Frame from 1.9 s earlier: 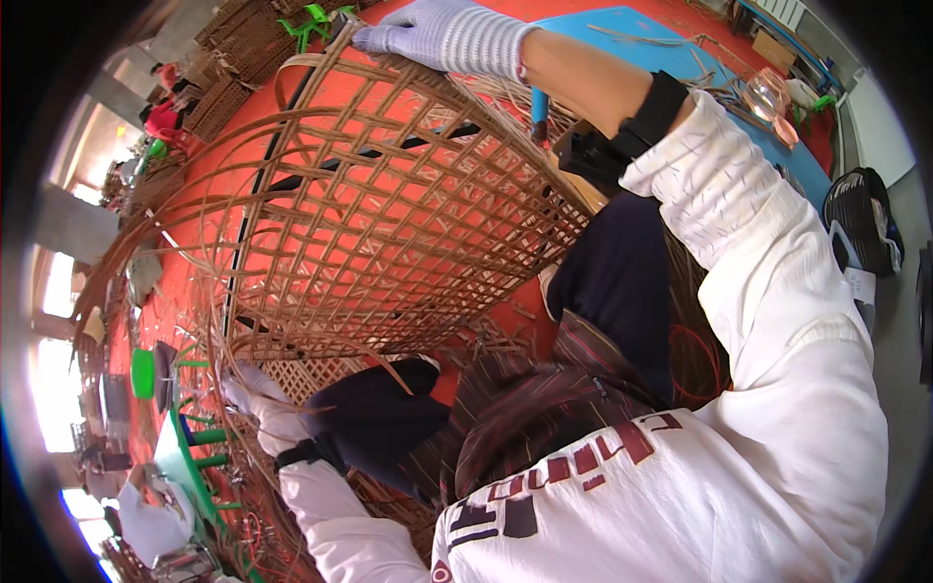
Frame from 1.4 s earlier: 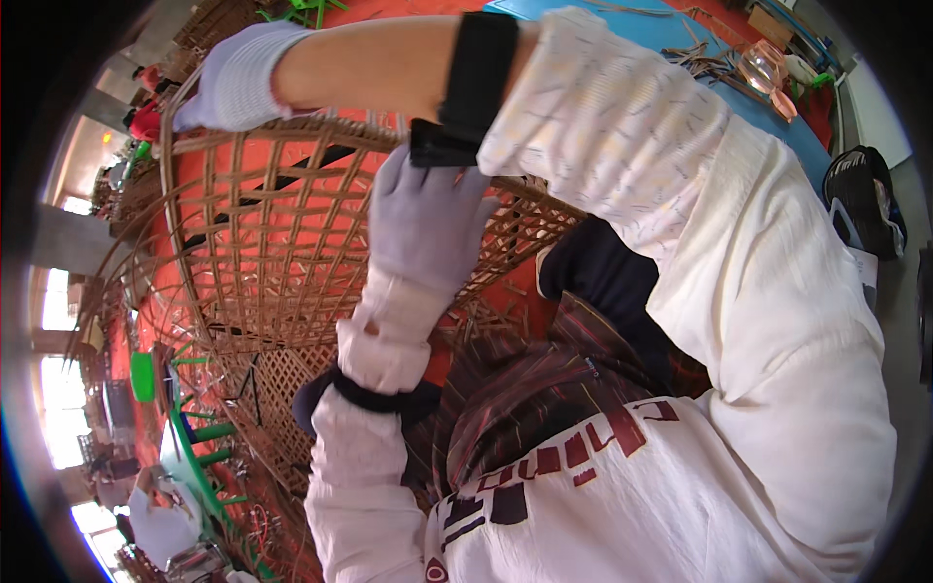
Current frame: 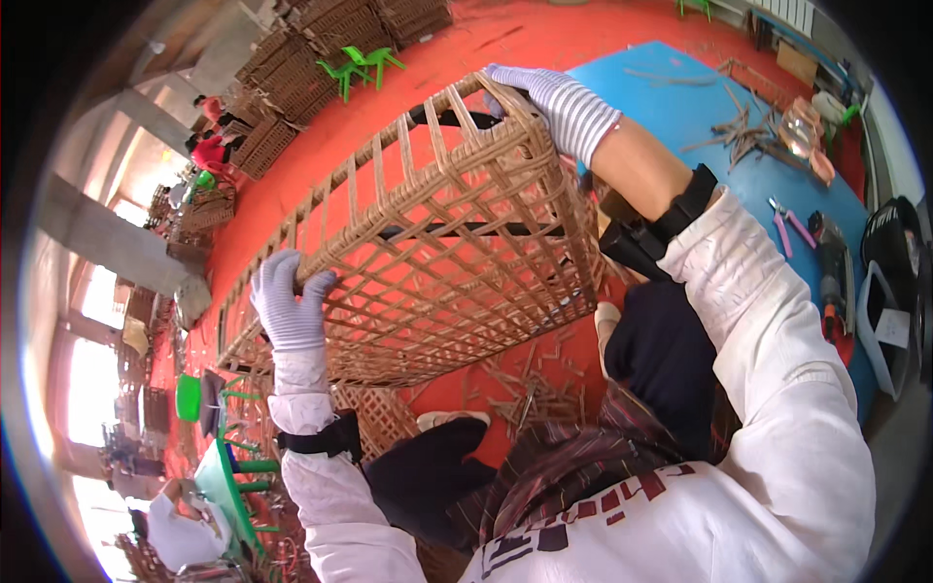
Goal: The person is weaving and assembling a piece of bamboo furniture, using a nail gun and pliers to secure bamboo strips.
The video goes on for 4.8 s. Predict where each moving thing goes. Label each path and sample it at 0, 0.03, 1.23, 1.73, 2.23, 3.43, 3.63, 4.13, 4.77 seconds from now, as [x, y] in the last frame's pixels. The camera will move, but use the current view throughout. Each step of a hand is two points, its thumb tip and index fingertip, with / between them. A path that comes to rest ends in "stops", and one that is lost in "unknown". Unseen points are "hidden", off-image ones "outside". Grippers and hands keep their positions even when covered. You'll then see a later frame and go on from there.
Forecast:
woven bamboo furniture frame: [437, 255] [435, 256] [490, 229] [483, 258] [549, 322] [507, 304] [497, 302] [488, 306] [478, 303]
left hand: [328, 279]/[298, 262] [326, 281]/[296, 266] [497, 377]/[484, 374] [503, 393]/[499, 392] [513, 410]/[501, 394] [439, 378]/[425, 360] [428, 372]/[415, 356] [419, 374]/[406, 354] [416, 376]/[405, 356]
right hand: [490, 73]/[486, 104] [481, 64]/[477, 96] [359, 327]/[397, 312] [439, 362]/[431, 351] [582, 401]/[565, 390] [593, 390]/[589, 384] [543, 403]/[542, 387] [506, 404]/[516, 386] [494, 400]/[506, 382]

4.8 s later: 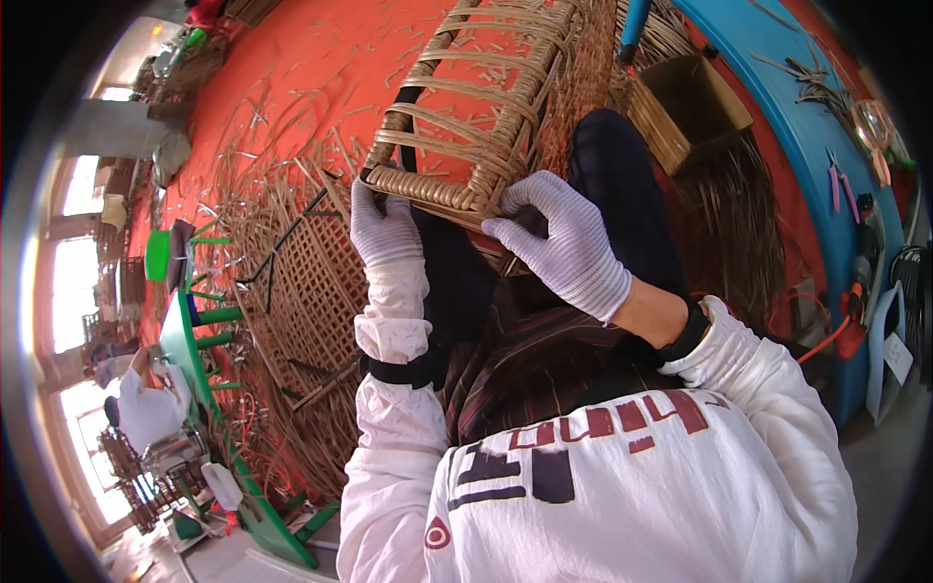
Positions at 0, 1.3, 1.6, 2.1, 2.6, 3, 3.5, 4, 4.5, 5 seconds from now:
woven bamboo furniture frame: [496, 109] [493, 105] [489, 105] [491, 102] [493, 98] [500, 95] [538, 120] [557, 116] [539, 127] [506, 103]
left hand: [395, 192]/[387, 167] [400, 181]/[387, 165] [397, 179]/[389, 170] [400, 178]/[389, 167] [406, 182]/[394, 167] [422, 187]/[404, 166] [474, 211]/[449, 183] [508, 225]/[483, 190] [481, 216]/[452, 188] [376, 182]/[370, 154]
right hand: [494, 225]/[514, 205] [492, 227]/[509, 205] [493, 227]/[509, 206] [495, 227]/[510, 207] [502, 227]/[516, 208] [514, 228]/[533, 214] [584, 254]/[593, 237] [629, 272]/[631, 237] [595, 263]/[606, 247] [535, 242]/[552, 221]

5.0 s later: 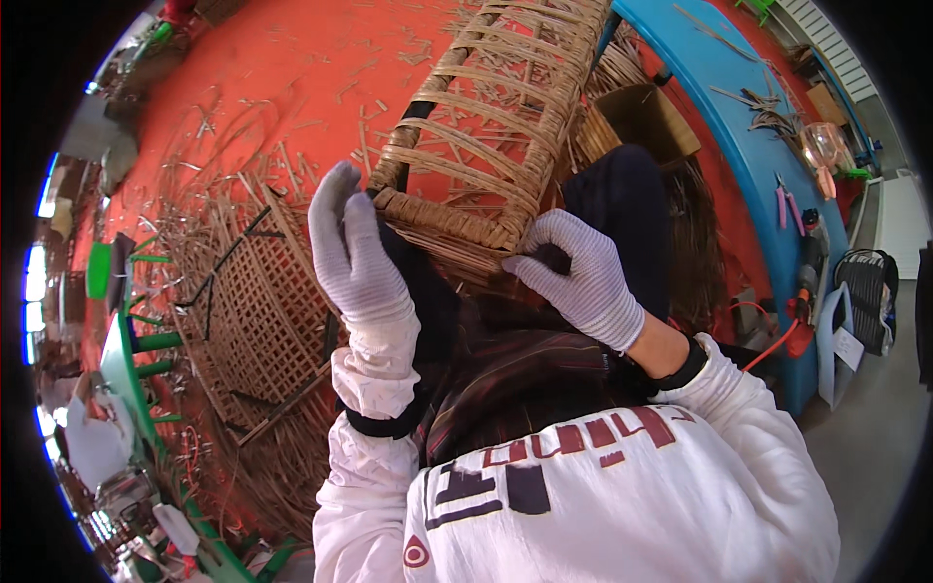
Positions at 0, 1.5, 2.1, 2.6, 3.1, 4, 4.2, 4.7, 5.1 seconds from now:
woven bamboo furniture frame: [496, 124] [513, 151] [513, 142] [511, 147] [498, 138] [467, 101] [466, 107] [527, 49] [531, 55]
left hand: [354, 197]/[347, 166] [410, 261]/[404, 243] [531, 294]/[507, 271] [528, 287]/[516, 270] [497, 254]/[495, 238] [327, 28]/[343, 28] outside outside/[463, 8] [564, 148]/[536, 146]
right hand: [516, 266]/[533, 246] [556, 295]/[551, 256] [552, 289]/[548, 248] [552, 288]/[554, 260] [549, 255]/[557, 234] [568, 248]/[574, 241] [574, 242]/[580, 236] [609, 199]/[613, 192] [606, 158]/[622, 123]

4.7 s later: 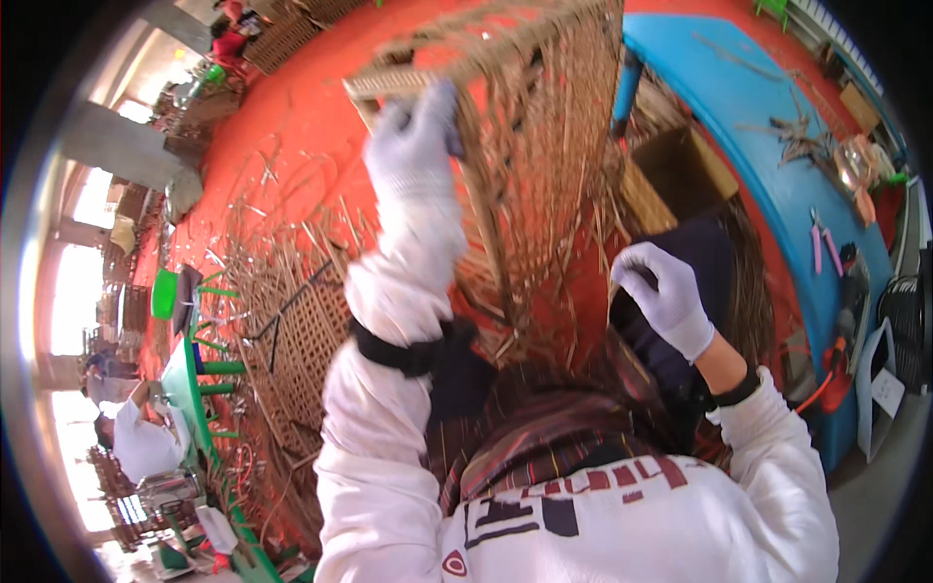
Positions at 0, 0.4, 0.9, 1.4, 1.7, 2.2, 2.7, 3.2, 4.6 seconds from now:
woven bamboo furniture frame: [518, 146] [523, 150] [559, 215] [567, 223] [575, 226] [588, 218] [636, 191] [556, 180] [490, 206]
left hand: [448, 87]/[455, 113] [560, 240]/[538, 239] [635, 340]/[630, 318] [555, 342]/[555, 329] [562, 334]/[553, 297] [591, 323]/[574, 288] [552, 320]/[543, 295] [454, 381]/[449, 334] [462, 357]/[429, 338]
right hand: [621, 274]/[625, 268] [572, 267]/[578, 236] [587, 311]/[585, 274] [618, 332]/[625, 297] [624, 335]/[631, 302] [623, 334]/[627, 301] [678, 280]/[699, 251] [576, 275]/[583, 246] [684, 375]/[684, 378]

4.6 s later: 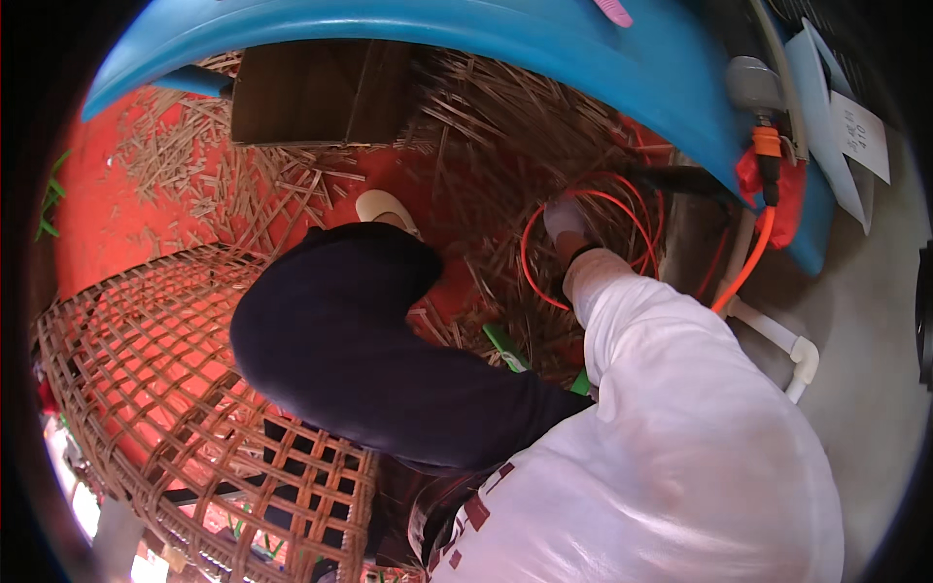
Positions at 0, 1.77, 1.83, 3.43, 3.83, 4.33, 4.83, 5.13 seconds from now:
woven bamboo furniture frame: [197, 408] [184, 443] [186, 442] [164, 474] [151, 428] [127, 445] [120, 467] [121, 471]
pneumatic nail gun: [758, 80] [758, 80] [791, 61] hidden hidden hidden hidden hidden
metal weaving tool with red ribbon: [773, 197] [773, 197] [773, 197] [799, 123] [783, 169] hidden hidden hidden
left hand: [316, 547]/[296, 534] [305, 533]/[287, 513] [304, 535]/[287, 515] [258, 518]/[246, 513] [246, 501]/[235, 490] [257, 495]/[251, 502] [260, 501]/[249, 508] [260, 506]/[248, 509]
right hand: [543, 210]/[547, 208] [699, 78]/[709, 58] [772, 93]/[786, 80] [844, 123]/[839, 123] [793, 176]/[800, 175] [811, 132]/[811, 123] [764, 97]/[769, 86] [763, 104]/[768, 90]

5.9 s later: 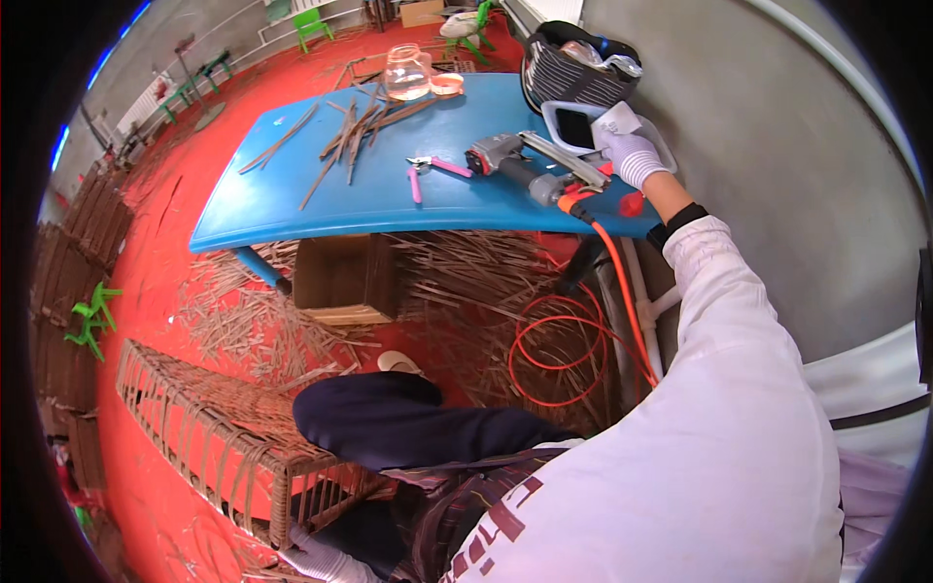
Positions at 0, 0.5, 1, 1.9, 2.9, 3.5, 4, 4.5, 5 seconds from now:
woven bamboo furniture frame: [226, 437] [227, 436] [222, 438] [227, 430] [218, 458] [228, 467] [230, 476] [232, 480] [222, 475]
metal weaving tool with red ribbon: [620, 197] [613, 194] [514, 145] [506, 100] [261, 479] [259, 440] [301, 417] [297, 438] [307, 423]
left hand: [284, 521]/[278, 515] [278, 525]/[271, 519] [289, 527]/[276, 524] [298, 509]/[292, 509] [293, 495]/[281, 498] [289, 515]/[282, 513] [278, 555]/[275, 542] [280, 550]/[264, 554] [293, 500]/[250, 498]
right hand: [615, 153]/[613, 148] [621, 196]/[624, 196] [522, 154]/[518, 162] [513, 83]/[493, 83] [259, 450]/[266, 433] [281, 433]/[271, 405] [324, 407]/[323, 385] [316, 427]/[312, 407] [328, 414]/[323, 394]

